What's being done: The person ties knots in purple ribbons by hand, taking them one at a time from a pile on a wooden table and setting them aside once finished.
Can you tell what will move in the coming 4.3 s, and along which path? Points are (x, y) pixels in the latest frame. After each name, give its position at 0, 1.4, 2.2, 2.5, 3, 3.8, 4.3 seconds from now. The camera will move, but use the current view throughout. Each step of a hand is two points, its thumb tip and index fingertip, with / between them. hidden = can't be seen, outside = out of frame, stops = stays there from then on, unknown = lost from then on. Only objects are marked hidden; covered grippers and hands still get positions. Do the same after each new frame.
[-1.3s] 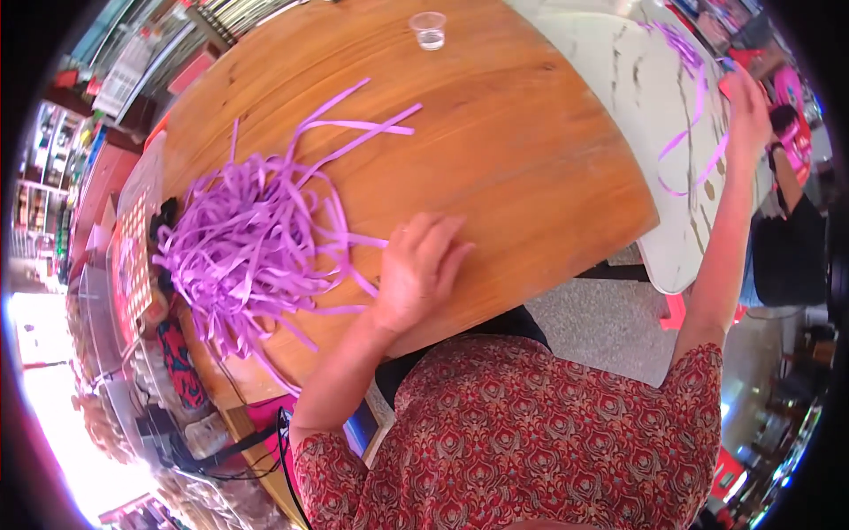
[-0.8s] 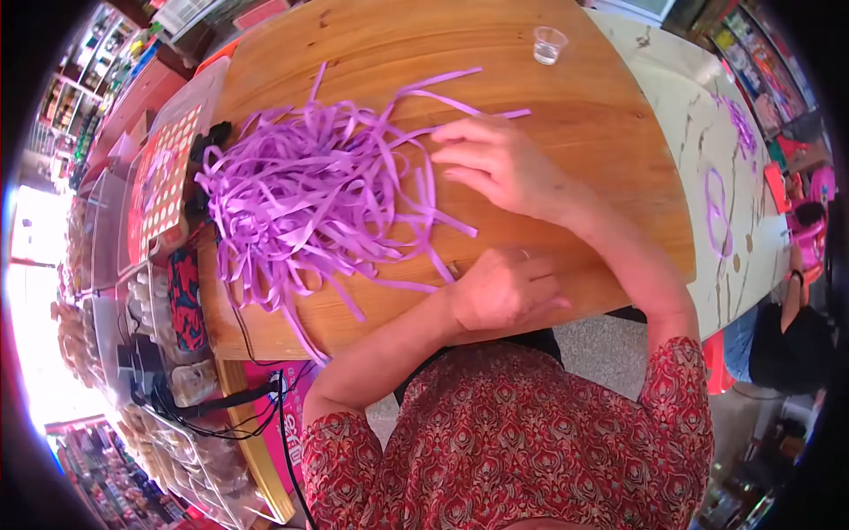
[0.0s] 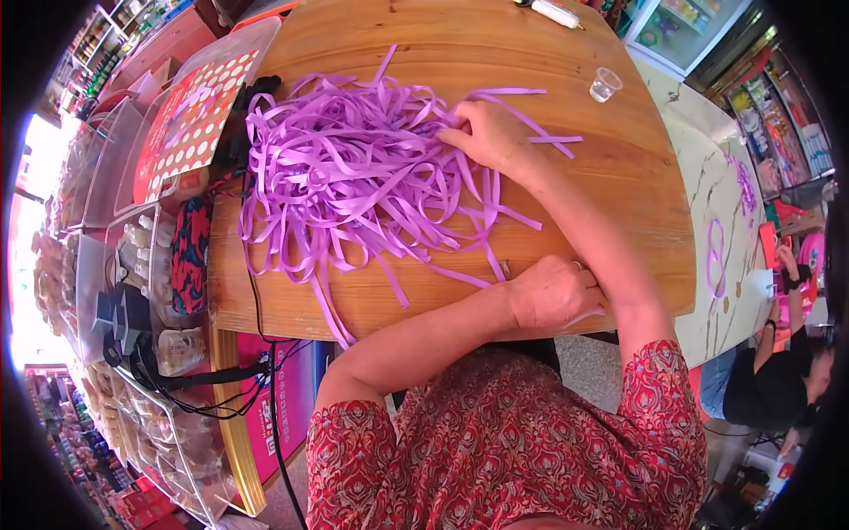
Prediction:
purple ribbon with a bead: (444, 130) (702, 328) (569, 262) (561, 272) (536, 229) (533, 231) (540, 228)
left hand: (595, 315)/(587, 300) (632, 247)/(632, 233) (602, 188)/(602, 201) (578, 198)/(588, 163) (613, 253)/(613, 246) (614, 255)/(616, 249) (610, 246)/(613, 236)
right hand: (444, 131)/(463, 128) (732, 263)/(726, 253) (673, 251)/(669, 240) (639, 252)/(637, 243) (651, 254)/(648, 243) (628, 284)/(625, 275) (642, 260)/(633, 231)

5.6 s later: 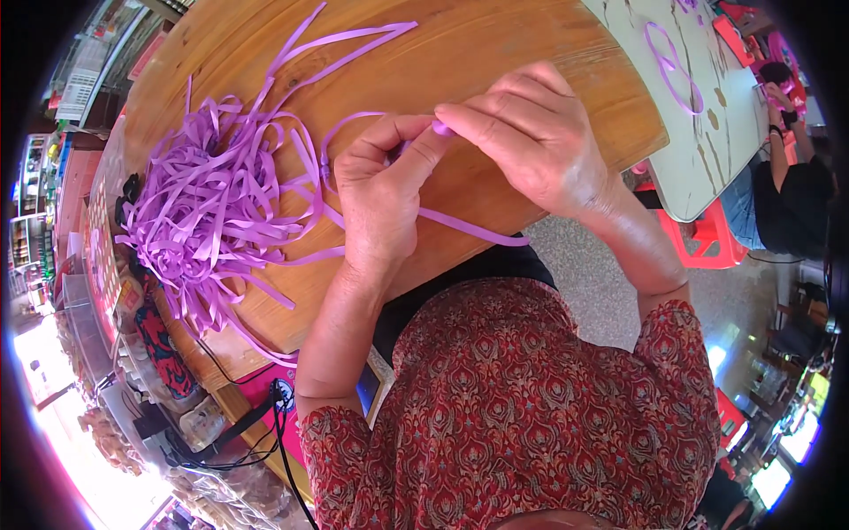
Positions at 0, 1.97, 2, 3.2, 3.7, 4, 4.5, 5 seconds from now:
left hand: (440, 130)/(441, 125) (444, 135)/(440, 122) (444, 135)/(440, 122) (420, 138)/(433, 113) (459, 154)/(452, 126) (461, 154)/(454, 124) (443, 138)/(445, 120) (447, 144)/(448, 125)
right hand: (482, 136)/(455, 110) (473, 117)/(462, 90) (472, 118)/(463, 91) (461, 140)/(458, 114) (477, 134)/(480, 115) (485, 130)/(485, 111) (488, 123)/(483, 101) (478, 133)/(479, 116)

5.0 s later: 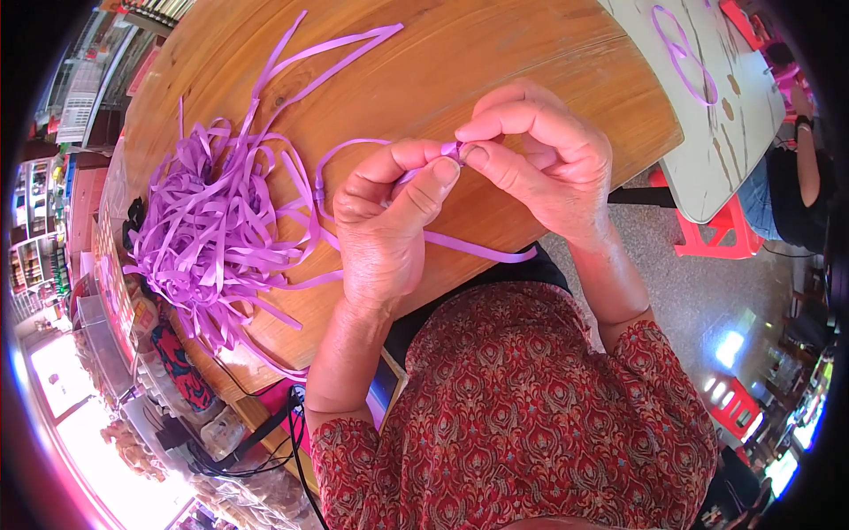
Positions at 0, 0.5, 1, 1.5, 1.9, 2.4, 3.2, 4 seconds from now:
purple ribbon with a bead: (320, 196) (319, 195) (319, 192) (423, 155) (415, 149) (420, 163) (397, 223) (539, 192)
left hand: (439, 167)/(439, 145) (438, 168)/(439, 149) (441, 183)/(435, 165) (449, 200)/(445, 188) (423, 180)/(415, 170) (402, 161)/(401, 155) (240, 136)/(288, 146) (305, 129)/(244, 98)
right hand: (473, 151)/(471, 134) (486, 145)/(487, 130) (483, 167)/(472, 102) (513, 198)/(516, 179) (508, 171)/(509, 139) (457, 225)/(453, 172) (396, 287)/(381, 266) (552, 203)/(546, 187)

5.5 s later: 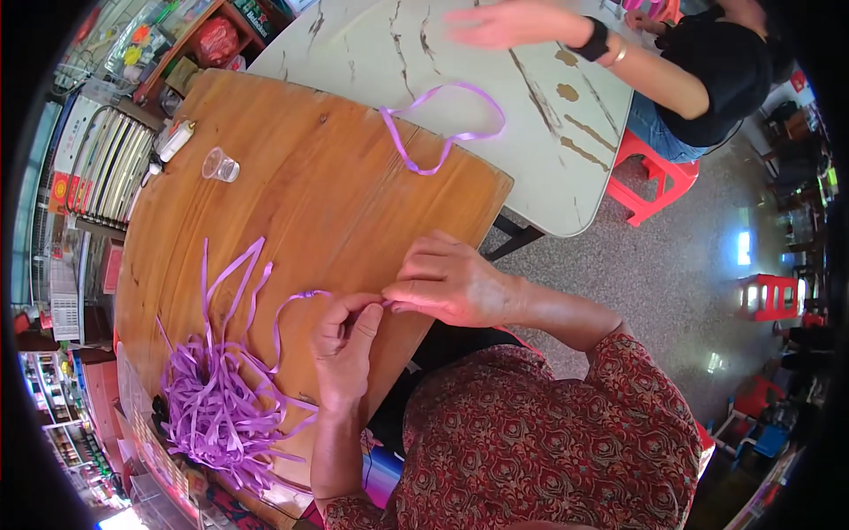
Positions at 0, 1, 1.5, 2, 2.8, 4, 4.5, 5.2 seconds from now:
purple ribbon loop with clasp: (442, 129) (442, 129) (442, 129) (442, 129) (432, 124) (365, 350) (373, 386) (359, 406)
left hand: (372, 306)/(375, 297) (364, 306)/(363, 296) (369, 309)/(365, 300) (381, 311)/(378, 307) (321, 288)/(306, 273) (366, 371)/(347, 355) (377, 406)/(360, 394) (350, 433)/(345, 419)
right hand: (404, 309)/(392, 291) (436, 258)/(428, 242) (413, 309)/(393, 291) (419, 307)/(407, 299) (424, 175)/(420, 157) (383, 363)/(351, 356) (387, 406)/(359, 402) (369, 435)/(343, 425)

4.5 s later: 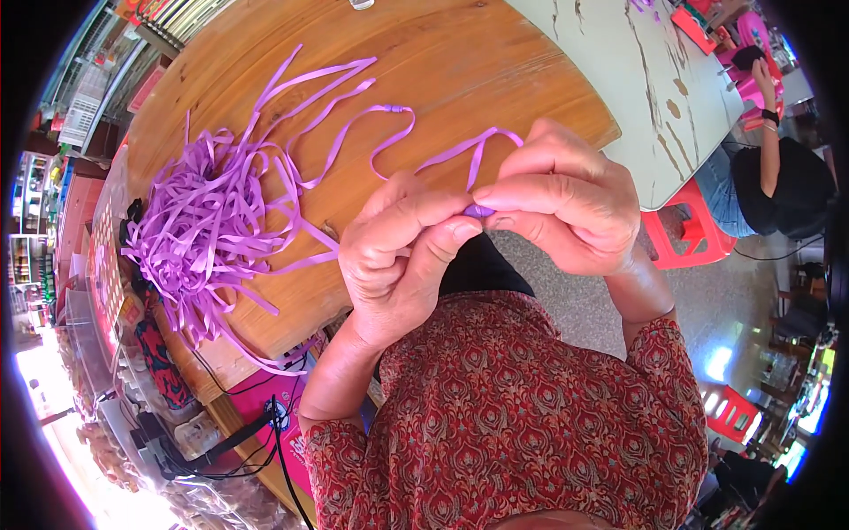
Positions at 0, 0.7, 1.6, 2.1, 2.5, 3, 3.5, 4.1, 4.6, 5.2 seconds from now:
purple ribbon loop with clasp: (478, 207) (427, 226) (413, 233) (384, 218) (371, 209) (377, 228) (402, 256) (372, 205) stops
left hand: (473, 229)/(472, 199) (428, 247)/(434, 224) (431, 241)/(430, 228) (403, 227)/(413, 217) (398, 225)/(400, 214) (411, 247)/(394, 227) (417, 278)/(402, 254) (400, 228)/(382, 213) (398, 229)/(386, 206) (403, 227)/(388, 198)
right hand: (492, 229)/(487, 194) (471, 245)/(462, 206) (450, 249)/(435, 214) (432, 238)/(406, 197) (425, 231)/(391, 187) (447, 247)/(417, 211) (435, 287)/(429, 257) (416, 242)/(400, 187) (416, 216)/(395, 182) (414, 219)/(405, 192)

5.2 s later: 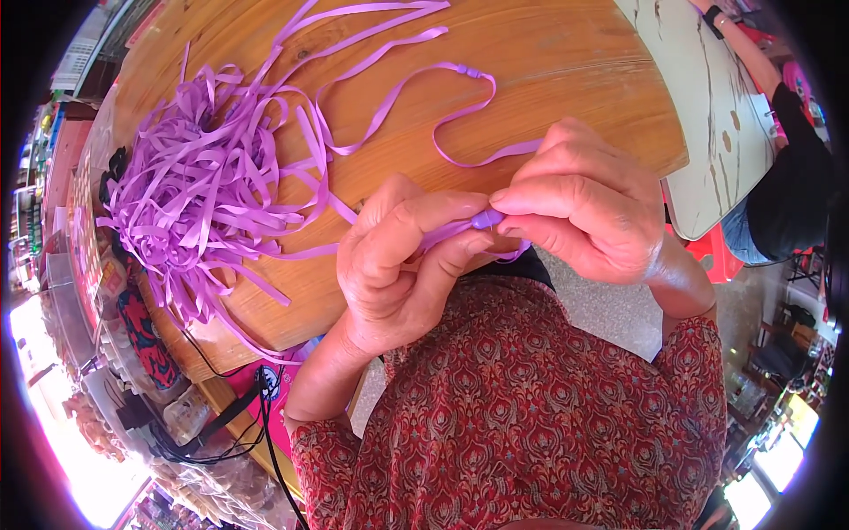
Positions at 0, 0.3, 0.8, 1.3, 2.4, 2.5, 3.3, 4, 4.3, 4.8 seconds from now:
purple ribbon with a bead: (470, 72) (470, 72) (470, 72) (470, 72) (494, 95) (496, 96) (501, 93) (494, 91) stops
purple ribbon loop with clasp: (486, 219) (505, 208) (665, 165) (754, 137) (754, 137) (754, 137) hidden hidden hidden hidden
left hand: (487, 235)/(480, 199) (497, 233)/(492, 201) (476, 192)/(476, 168) (514, 164)/(524, 138) (522, 187)/(524, 174) (522, 187)/(524, 173) (523, 179)/(529, 166) (519, 150)/(516, 131) (501, 165)/(500, 144) (496, 159)/(497, 148)
right hand: (506, 231)/(511, 200) (520, 219)/(515, 184) (717, 111)/(713, 88) (685, 99)/(690, 79) (606, 176)/(615, 131) (596, 181)/(604, 136) (554, 188)/(558, 154) (566, 160)/(551, 128) (532, 164)/(535, 132) (523, 167)/(518, 128)

